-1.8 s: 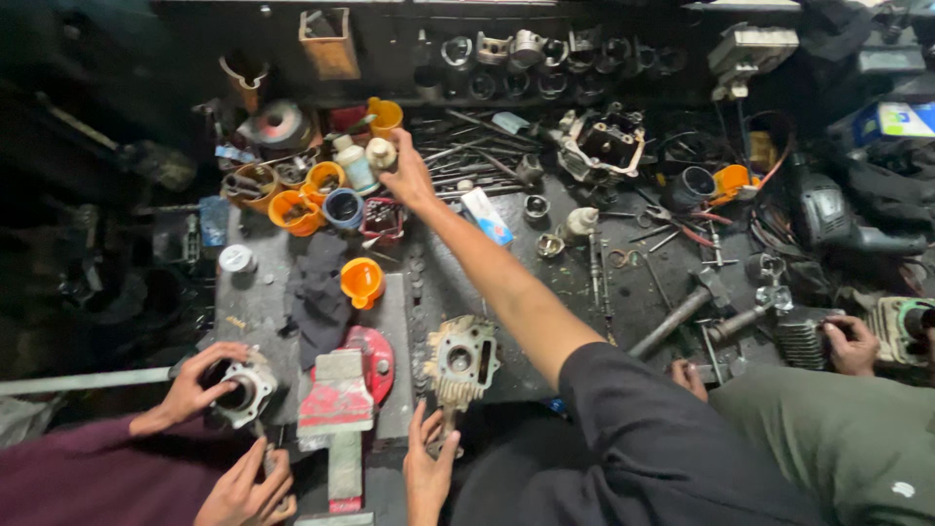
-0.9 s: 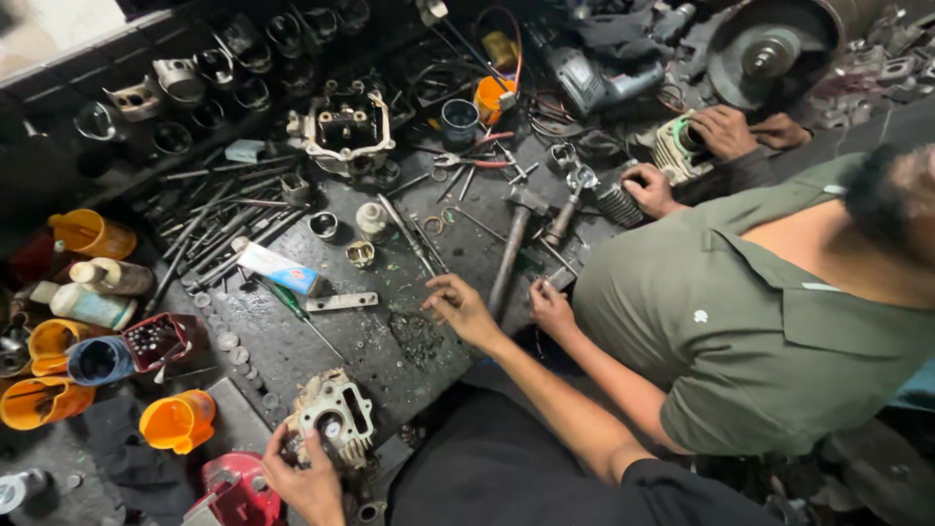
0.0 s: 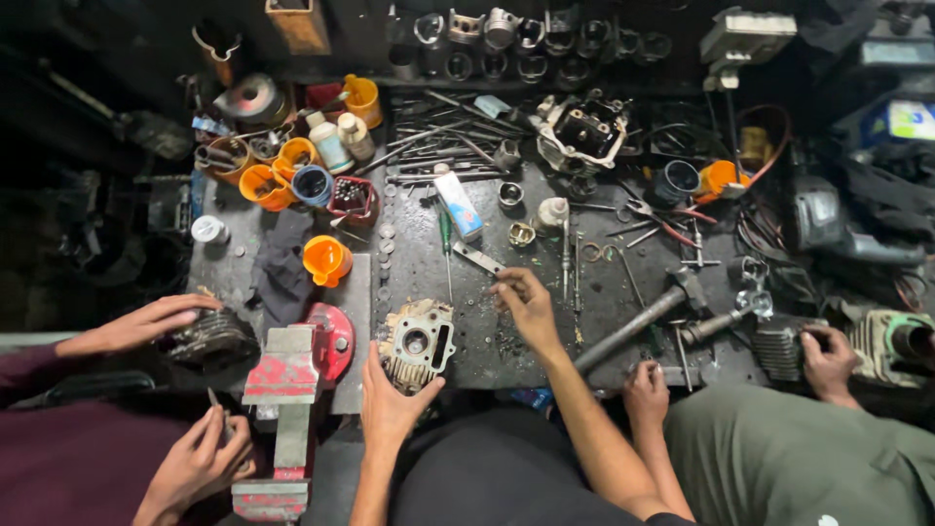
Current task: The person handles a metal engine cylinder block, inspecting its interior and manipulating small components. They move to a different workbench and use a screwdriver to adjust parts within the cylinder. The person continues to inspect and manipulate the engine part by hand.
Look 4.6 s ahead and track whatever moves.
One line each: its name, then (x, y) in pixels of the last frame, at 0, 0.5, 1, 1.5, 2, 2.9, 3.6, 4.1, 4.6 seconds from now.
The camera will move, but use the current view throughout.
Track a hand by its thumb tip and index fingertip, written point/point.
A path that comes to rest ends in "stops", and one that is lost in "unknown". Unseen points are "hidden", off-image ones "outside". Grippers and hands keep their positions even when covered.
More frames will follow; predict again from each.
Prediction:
metal engine cylinder head with intake pipe: (416, 345) (416, 342) (418, 340) (419, 276) stops
left hand: (439, 382)/(368, 342) (446, 374)/(368, 338) (442, 366)/(373, 328) (440, 305)/(378, 258) (441, 306)/(383, 256) (422, 296)/(381, 259) (421, 296)/(383, 261) (422, 297)/(383, 261) (434, 303)/(382, 259)
right hand: (502, 286)/(500, 275) (446, 343)/(443, 299) (447, 331)/(443, 295) (449, 311)/(454, 260) (456, 308)/(457, 272) (466, 306)/(456, 283) stops

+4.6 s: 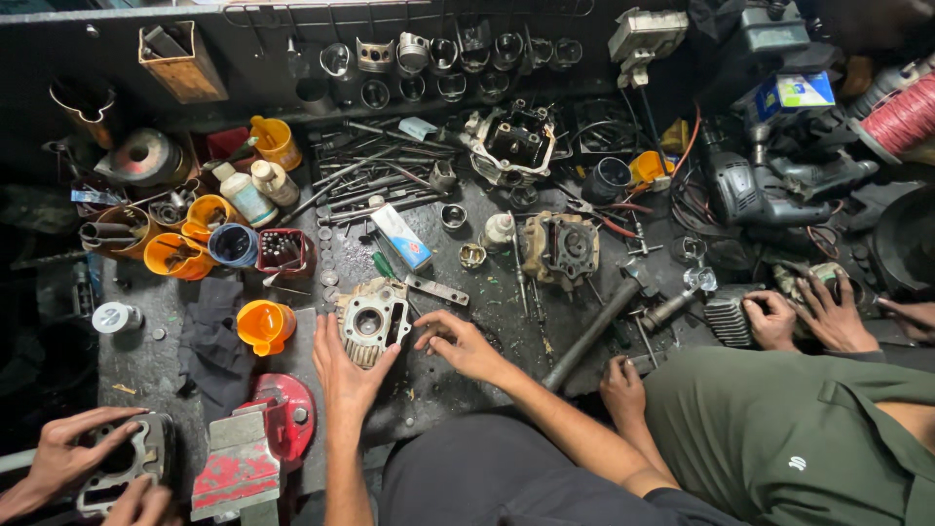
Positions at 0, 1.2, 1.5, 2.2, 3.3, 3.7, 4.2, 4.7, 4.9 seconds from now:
metal engine cylinder head with intake pipe: (371, 321) (373, 320) (372, 320) (373, 321) (373, 322) (372, 323) (373, 321) (381, 337) (377, 348)
left hand: (396, 349)/(329, 314) (397, 346)/(328, 306) (395, 348)/(331, 308) (395, 349)/(331, 309) (353, 332)/(335, 316) (353, 333)/(340, 318) (355, 344)/(316, 335) (375, 378)/(366, 369) (372, 390)/(363, 374)
right hand: (434, 342)/(419, 325) (434, 341)/(419, 324) (434, 342)/(417, 326) (433, 343)/(417, 327) (437, 330)/(430, 317) (424, 327)/(435, 313) (452, 330)/(458, 327) (427, 336)/(423, 327) (406, 350)/(400, 342)

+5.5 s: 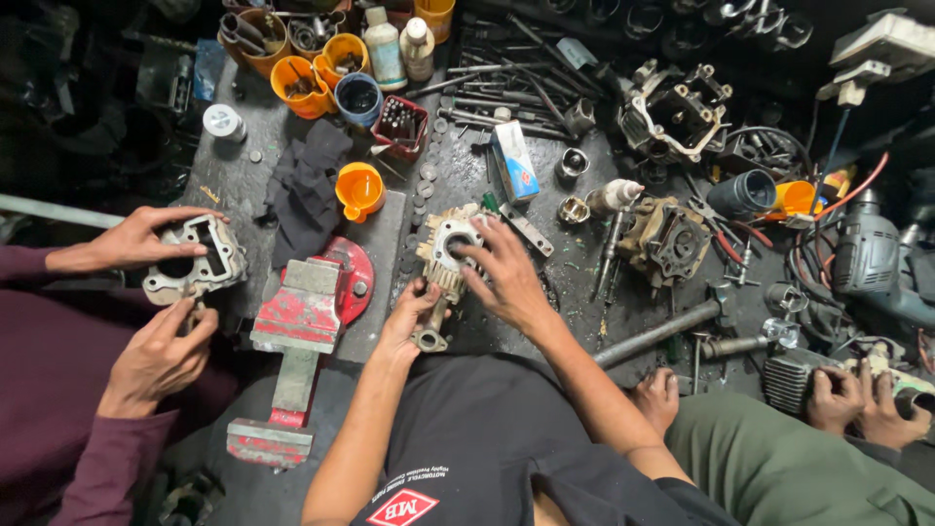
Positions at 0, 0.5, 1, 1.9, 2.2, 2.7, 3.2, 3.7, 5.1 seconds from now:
thin metal engine valve: (460, 247) (461, 253) (461, 252) (461, 254) (464, 252) (550, 159) (480, 236) (459, 252) (462, 254)
left hand: (437, 286)/(427, 283) (435, 292)/(423, 286) (435, 291)/(432, 280) (432, 300)/(419, 283) (426, 294)/(409, 296) (421, 297)/(412, 287) (426, 303)/(425, 284) (429, 298)/(418, 286) (432, 296)/(428, 280)
right hand: (464, 273)/(462, 255) (454, 269)/(459, 252) (456, 266)/(465, 255) (457, 265)/(464, 253) (458, 266)/(467, 247) (555, 168)/(563, 148) (481, 229)/(493, 222) (460, 252)/(472, 243) (460, 267)/(466, 251)

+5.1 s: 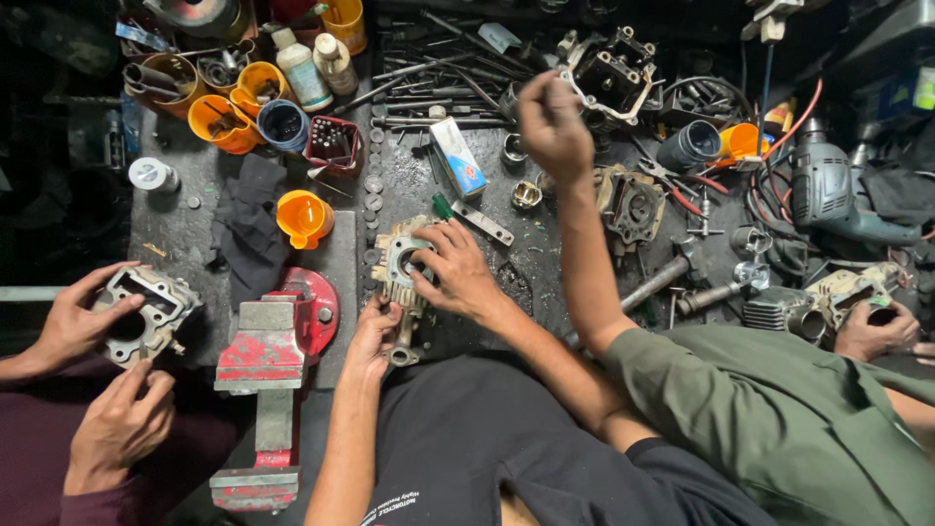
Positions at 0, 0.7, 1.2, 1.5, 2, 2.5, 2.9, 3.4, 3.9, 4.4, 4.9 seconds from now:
metal engine cylinder head with intake pipe: (408, 264) (408, 264) (407, 303) stops
thin metal engine valve: (413, 263) (413, 265) (413, 307) stops
left hand: (400, 308)/(394, 292) (402, 309)/(395, 294) (400, 348)/(389, 332) (399, 353)/(384, 328) (404, 349)/(388, 328) (404, 351)/(389, 322) (406, 347)/(391, 326) (406, 349)/(392, 325) (408, 347)/(397, 331) stops
right hand: (414, 276)/(418, 259) (414, 278)/(418, 263) (414, 323)/(417, 305) (414, 327)/(418, 308) (420, 323)/(422, 307) (422, 325)/(423, 310) stops

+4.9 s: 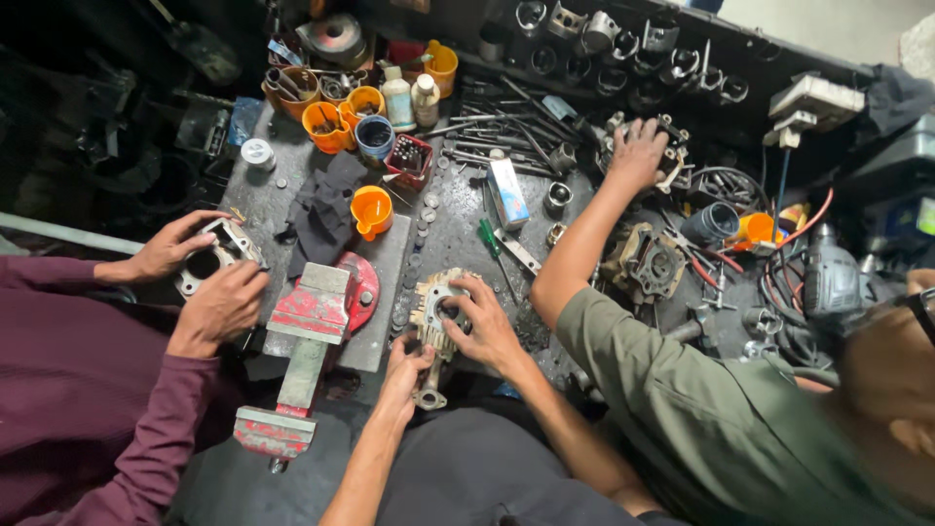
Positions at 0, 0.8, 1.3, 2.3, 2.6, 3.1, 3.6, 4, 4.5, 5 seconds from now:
left hand: (432, 348)/(421, 334) (432, 347)/(420, 327) (429, 354)/(416, 326) (427, 354)/(416, 327) (424, 357)/(414, 327) (425, 355)/(413, 326) (428, 351)/(416, 326) (418, 360)/(415, 325) stops

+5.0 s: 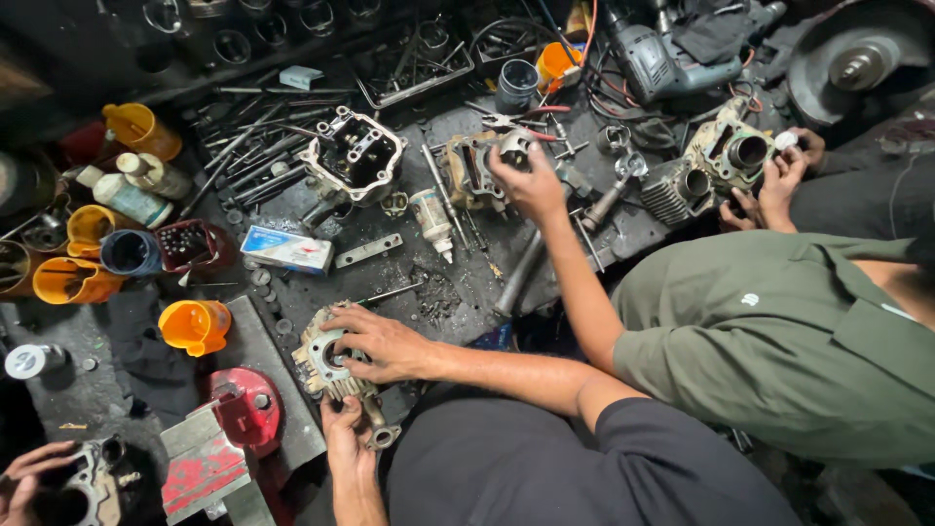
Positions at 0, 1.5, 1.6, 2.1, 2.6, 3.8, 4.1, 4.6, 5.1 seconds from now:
metal engine cylinder head with intake pipe: (336, 352) (331, 352) (331, 351) (336, 352) (344, 351) (366, 325) (367, 325) (373, 344) (378, 340)
left hand: (360, 403)/(336, 380) (361, 390)/(339, 379) (361, 387)/(341, 380) (363, 389)/(351, 403) (363, 396)/(357, 398) (308, 343)/(293, 337) (350, 356)/(338, 345) (333, 346)/(328, 338) (297, 280)/(281, 270)
right hand: (345, 368)/(341, 352) (341, 366)/(335, 353) (342, 366)/(334, 354) (340, 370)/(329, 352) (316, 247)/(299, 243) (416, 295)/(412, 296) (392, 296)/(389, 280) (409, 335)/(409, 327) (445, 313)/(441, 309)

